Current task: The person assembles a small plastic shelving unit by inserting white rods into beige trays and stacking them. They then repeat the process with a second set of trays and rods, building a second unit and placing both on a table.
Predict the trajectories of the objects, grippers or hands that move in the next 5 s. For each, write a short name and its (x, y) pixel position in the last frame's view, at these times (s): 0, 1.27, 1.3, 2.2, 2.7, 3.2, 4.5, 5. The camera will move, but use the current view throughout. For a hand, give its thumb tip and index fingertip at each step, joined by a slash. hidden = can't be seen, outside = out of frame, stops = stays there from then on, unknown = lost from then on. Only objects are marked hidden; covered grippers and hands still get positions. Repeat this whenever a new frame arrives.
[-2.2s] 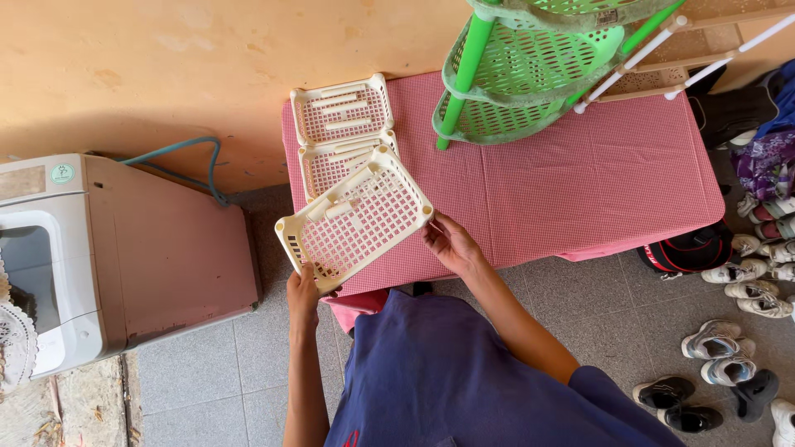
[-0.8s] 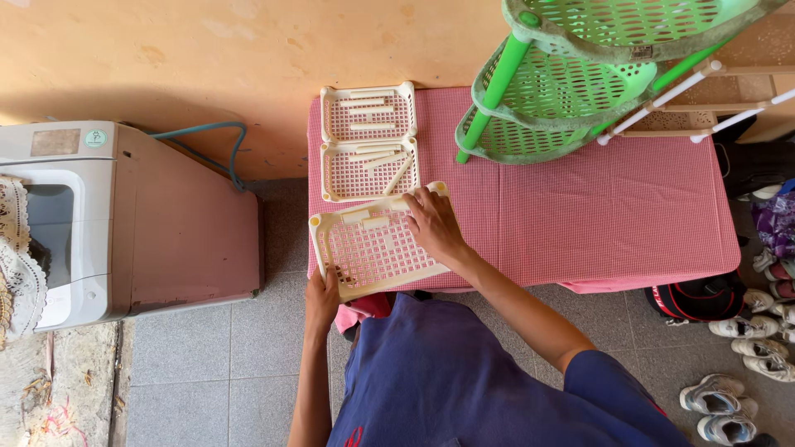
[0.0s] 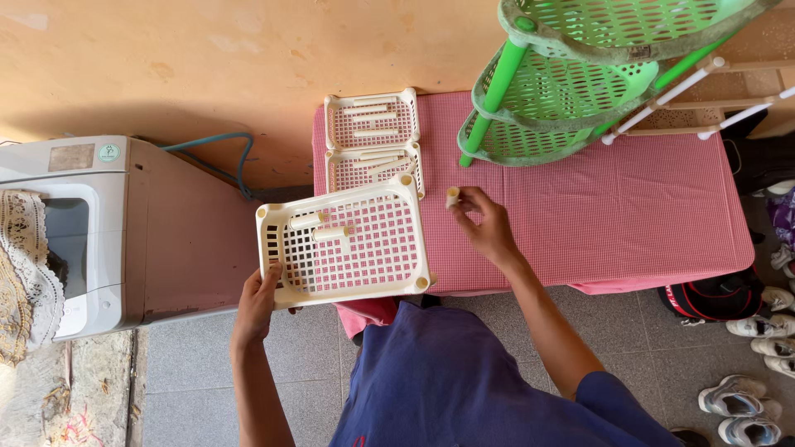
beige lattice tray: (343, 245) (381, 259) (381, 258) (408, 227) (391, 183) (385, 190) (356, 224) (351, 224)
short white peg: (329, 233) (329, 233) (329, 233) (368, 234) (385, 296) (380, 310) hidden hidden
left hand: (276, 266)/(291, 270) (312, 269)/(323, 280) (313, 269)/(324, 280) (346, 266)/(358, 265) (345, 240)/(356, 228) (352, 249)/(360, 239) (313, 231)/(329, 226) (323, 253)/(340, 243)
right hand: (449, 211)/(450, 196) (445, 202)/(445, 201) (446, 202)/(446, 200) (399, 240)/(395, 224) (413, 285)/(415, 272) (389, 287)/(387, 271) (412, 281)/(408, 260) (368, 281)/(373, 258)

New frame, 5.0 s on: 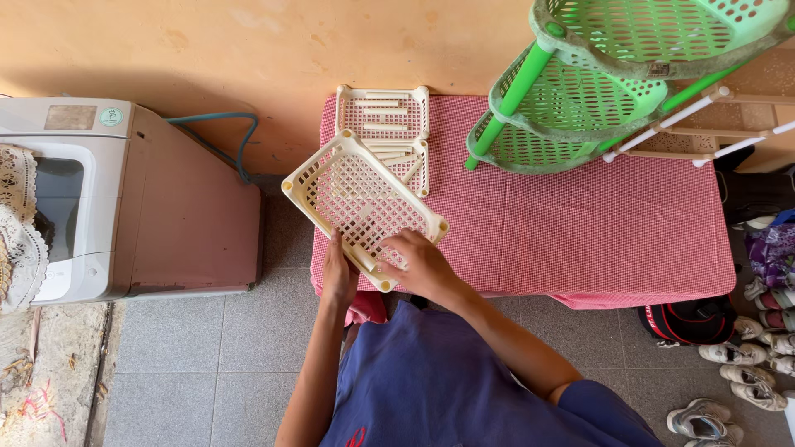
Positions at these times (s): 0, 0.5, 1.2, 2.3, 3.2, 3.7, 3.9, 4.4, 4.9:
beige lattice tray: (364, 209) (343, 203) (286, 218) (373, 244) (401, 245) stops
short white peg: (364, 258) (351, 257) (317, 319) hidden hidden hidden hidden hidden hidden
long white rod: (412, 170) (412, 170) (412, 170) (412, 170) (412, 170) (411, 175) (405, 164) (359, 207) (350, 205)
left hand: (334, 234)/(350, 227) (321, 239)/(338, 224) (284, 252)/(289, 235) (297, 276)/(311, 267) (351, 270)/(347, 262) stops
right hand: (379, 264)/(385, 242) (371, 267)/(368, 249) (346, 297)/(349, 283) (424, 287)/(427, 278) (422, 195)/(429, 199) (402, 182)/(412, 185) (401, 170)/(408, 178) (365, 213)/(370, 207) (357, 208)/(358, 208)

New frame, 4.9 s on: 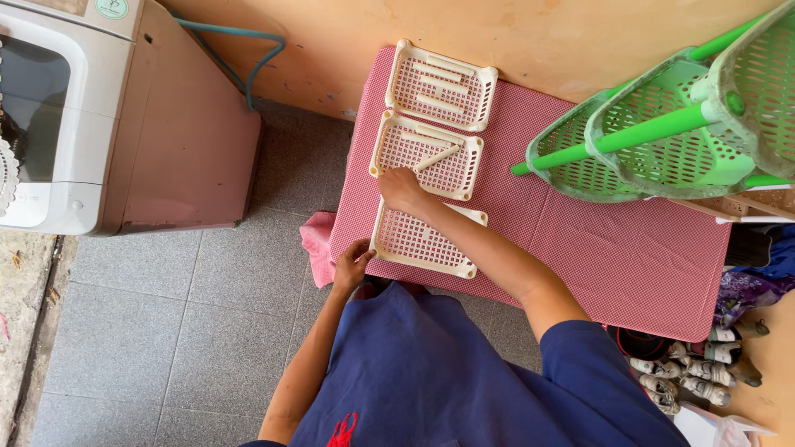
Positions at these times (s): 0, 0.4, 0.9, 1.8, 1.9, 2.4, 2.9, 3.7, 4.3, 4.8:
beige lattice tray: (426, 238) (425, 234) (429, 236) (444, 241) (445, 241) (443, 244) (433, 237) stops
long white rod: (386, 189) (391, 195) (391, 195) (394, 196) (395, 197) (397, 201) (397, 193) stops
long white rod: (436, 158) (436, 158) (439, 163) (506, 225) stops
long white rod: (425, 140) (425, 140) (425, 140) (425, 140) (425, 140) (425, 140) (425, 140) (436, 154) (389, 258) (383, 253)
left hand: (373, 253)/(370, 242) (373, 255)/(371, 245) (376, 256)/(372, 245) (405, 196)/(400, 190) (405, 196)/(400, 189) (405, 202)/(404, 191) (385, 224)/(379, 209) (369, 266)/(361, 246) (372, 260)/(370, 242) (375, 262)/(373, 248)
right hand: (394, 195)/(395, 195) (394, 153)/(411, 173) (439, 177)/(442, 165) (504, 229)/(507, 231) (503, 229)/(507, 232) (500, 223)/(502, 227) (492, 167)/(491, 160) (442, 145)/(450, 140) (390, 266)/(391, 255) (378, 260)/(381, 251)

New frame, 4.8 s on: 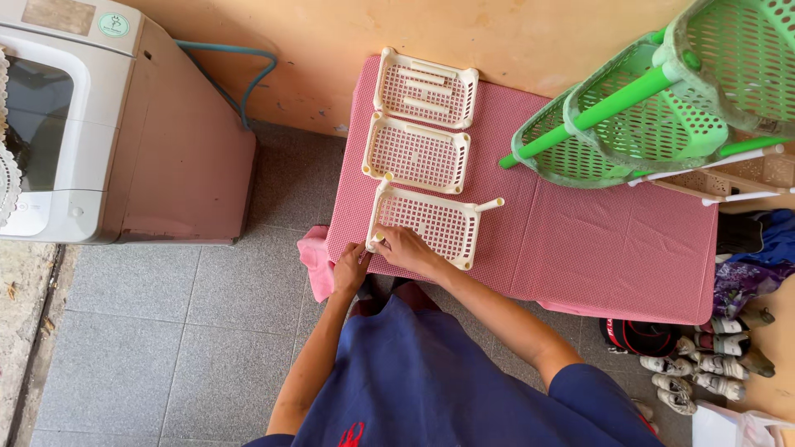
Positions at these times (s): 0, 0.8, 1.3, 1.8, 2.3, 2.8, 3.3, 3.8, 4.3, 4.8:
beige lattice tray: (425, 228) (424, 227) (420, 224) (426, 223) (434, 226) (438, 226) (438, 226) (444, 226) (476, 219) (483, 235)
long white rod: (376, 240) (369, 253) (366, 256) (369, 248) (368, 243) (369, 239) (369, 241) (398, 219) (398, 219) (495, 252)
long white rod: (429, 133) (429, 133) (417, 126) (457, 140) (525, 268) (529, 276) (542, 274) (558, 285) (627, 356) (627, 356)
left hand: (370, 253)/(367, 240) (370, 257)/(367, 241) (368, 254)/(362, 238) (370, 251)/(366, 237) (375, 246)/(369, 244) (378, 247)/(373, 246) (376, 249)/(371, 248) (387, 238)/(385, 229) (440, 229)/(436, 214) (453, 256)/(454, 235)
right hand: (372, 246)/(374, 238) (370, 253)/(386, 236) (423, 147)/(427, 133) (442, 153)/(451, 143) (492, 264)/(495, 257) (482, 269)/(485, 264) (477, 264)/(482, 265) (486, 267)/(489, 268) (530, 261)/(521, 254) (506, 268)/(516, 255)

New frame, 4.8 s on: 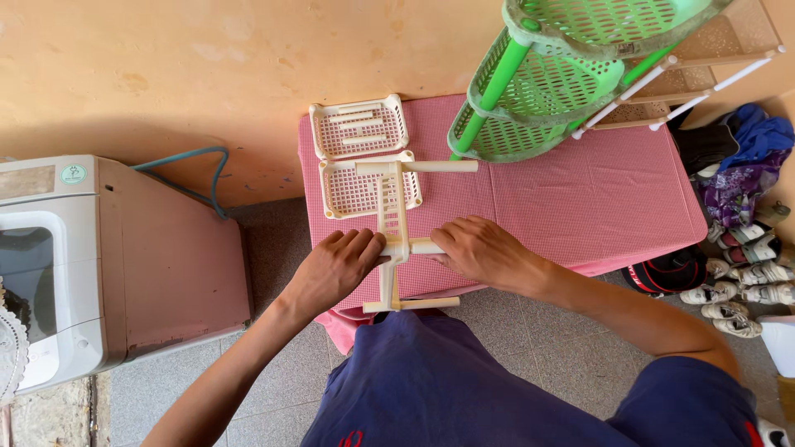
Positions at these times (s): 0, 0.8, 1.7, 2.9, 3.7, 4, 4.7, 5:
beige lattice tray: (394, 233) (410, 251) (396, 229) (384, 224) (358, 238) (386, 196) (409, 254) (417, 243)
long white rod: (441, 165) (441, 165) (447, 216) (455, 304) (459, 213) stops
long white rod: (445, 207) (445, 207) (445, 207) (445, 207) (445, 207) (418, 204) (441, 267) (452, 276)
long white rod: (429, 247) (445, 300) (445, 162) stops
left hand: (380, 261)/(374, 243) (396, 314)/(390, 292) (394, 240)/(372, 219) (358, 148)/(344, 110) (358, 207)/(331, 192) (392, 234)/(363, 214) (408, 286)/(395, 267) (418, 284)/(398, 243)
right hand: (432, 257)/(438, 242) (444, 321)/(469, 309) (448, 239)/(461, 214) (458, 293)/(464, 280) (455, 290)/(455, 228) (435, 226)/(447, 201) (457, 283)/(483, 274) (472, 291)/(486, 274)

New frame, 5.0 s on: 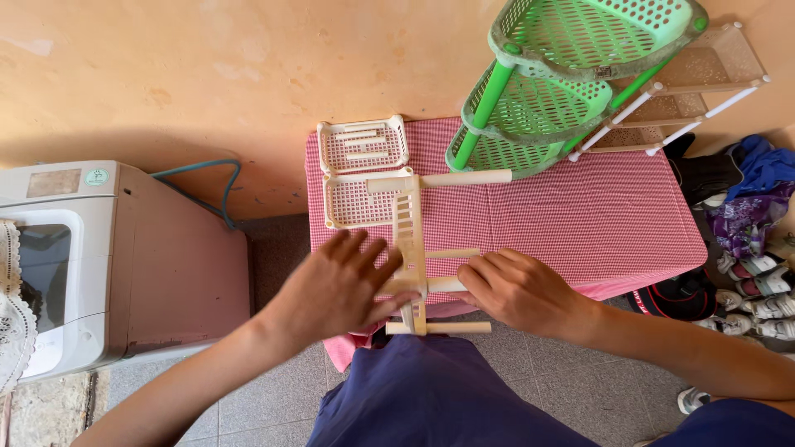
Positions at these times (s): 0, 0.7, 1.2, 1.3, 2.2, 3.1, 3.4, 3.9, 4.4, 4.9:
beige lattice tray: (410, 251) (395, 254) (384, 237) (385, 248) (375, 243) (400, 251) (394, 259) stops
beige lattice tray: (365, 199) (365, 199) (365, 199) (365, 199) (365, 199) (365, 199) (365, 199) (365, 199) (370, 191) (378, 181)
long white rod: (445, 284) (344, 290) stops
long white rod: (466, 178) (466, 178) (424, 234) (423, 245) (419, 248) (341, 210) (341, 210) (341, 210) (341, 210) hidden
left hand: (406, 287)/(388, 248) (381, 224)/(362, 209) (378, 247)/(359, 233) (380, 256)/(362, 242) (370, 255)/(355, 239) (321, 239)/(330, 233) (348, 273)/(349, 265) (338, 280)/(335, 270) (327, 223)/(325, 219) (323, 227)/(320, 215)
right hand: (461, 297)/(474, 280) (445, 327)/(449, 272) (435, 252)/(455, 238) (434, 259)/(459, 250) (421, 270)/(434, 248) (456, 248)/(450, 248) (442, 255)/(438, 255) (448, 265)/(444, 258) (416, 213)/(421, 216) (450, 208)/(453, 209)

